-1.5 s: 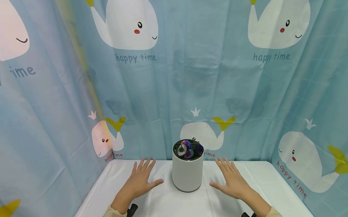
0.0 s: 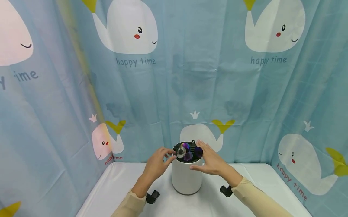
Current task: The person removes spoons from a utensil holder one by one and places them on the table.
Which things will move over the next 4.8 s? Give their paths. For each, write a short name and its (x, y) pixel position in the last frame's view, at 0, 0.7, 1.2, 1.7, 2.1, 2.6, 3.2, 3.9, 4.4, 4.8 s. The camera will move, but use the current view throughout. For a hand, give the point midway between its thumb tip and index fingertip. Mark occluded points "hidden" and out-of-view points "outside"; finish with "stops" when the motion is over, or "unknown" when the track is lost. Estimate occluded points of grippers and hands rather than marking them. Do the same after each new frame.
silver spoon with black handle: (182, 153) (182, 152) (181, 151) (179, 147) (177, 143) (172, 137) (167, 143) (162, 164) (165, 177) (165, 182)
left hand: (172, 157) (177, 159) (176, 158) (174, 152) (171, 147) (167, 141) (161, 138) (157, 157) (159, 166) (159, 170)

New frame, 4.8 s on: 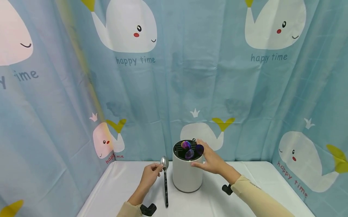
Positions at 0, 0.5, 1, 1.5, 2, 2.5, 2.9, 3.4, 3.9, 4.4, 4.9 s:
silver spoon with black handle: (165, 180) (165, 184) (165, 189) (164, 191) stops
left hand: (159, 168) (159, 173) (160, 177) (158, 181) (156, 180) (161, 168) (166, 158) (180, 158) (183, 158) stops

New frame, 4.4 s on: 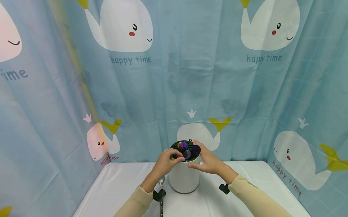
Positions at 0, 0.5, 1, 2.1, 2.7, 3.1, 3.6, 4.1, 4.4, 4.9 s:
iridescent purple spoon with ornate handle: (186, 155) (186, 154) (184, 150) (174, 141) (168, 140) (166, 139) (163, 140) (158, 146) (158, 154) (157, 165)
left hand: (180, 160) (180, 159) (179, 155) (167, 144) (159, 140) (155, 138) (151, 138) (147, 143) (149, 149) (150, 157)

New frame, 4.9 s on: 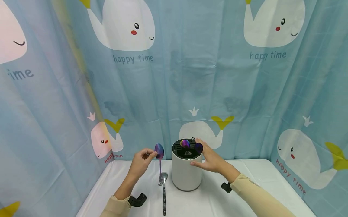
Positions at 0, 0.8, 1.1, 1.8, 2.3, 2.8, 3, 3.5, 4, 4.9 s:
iridescent purple spoon with ornate handle: (160, 163) (158, 176) (158, 179) (157, 183) (156, 185) (156, 188) (155, 190) (155, 191) (154, 192) (151, 208)
left hand: (153, 155) (151, 165) (151, 167) (150, 169) (151, 171) (150, 175) (150, 176) (150, 178) (148, 179) (157, 162)

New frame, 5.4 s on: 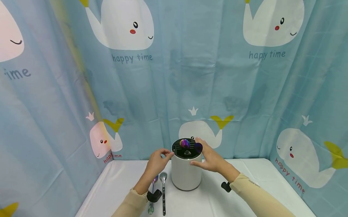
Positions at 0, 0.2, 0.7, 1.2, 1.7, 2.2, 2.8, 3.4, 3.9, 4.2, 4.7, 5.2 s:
silver spoon with pink handle: (187, 153) (187, 153) (187, 153) (187, 153) (187, 153) (188, 154) (186, 151) (184, 147) (181, 148) (178, 146) (172, 145) (167, 143)
left hand: (169, 155) (172, 154) (181, 155) (182, 156) (182, 157) (182, 157) (180, 153) (177, 146) (169, 142) (164, 139) (157, 137) (150, 136)

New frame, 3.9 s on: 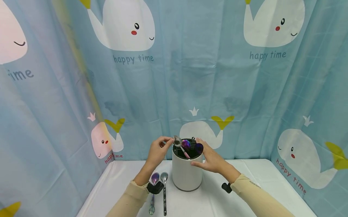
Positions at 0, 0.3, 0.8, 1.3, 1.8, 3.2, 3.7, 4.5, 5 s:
silver spoon with pink handle: (182, 148) (179, 147) (173, 145) (167, 143) (161, 147) (148, 176) (146, 182) (146, 189) (145, 191)
left hand: (170, 142) (165, 140) (158, 138) (151, 136) (147, 137) (142, 161) (141, 167) (142, 172) (142, 176)

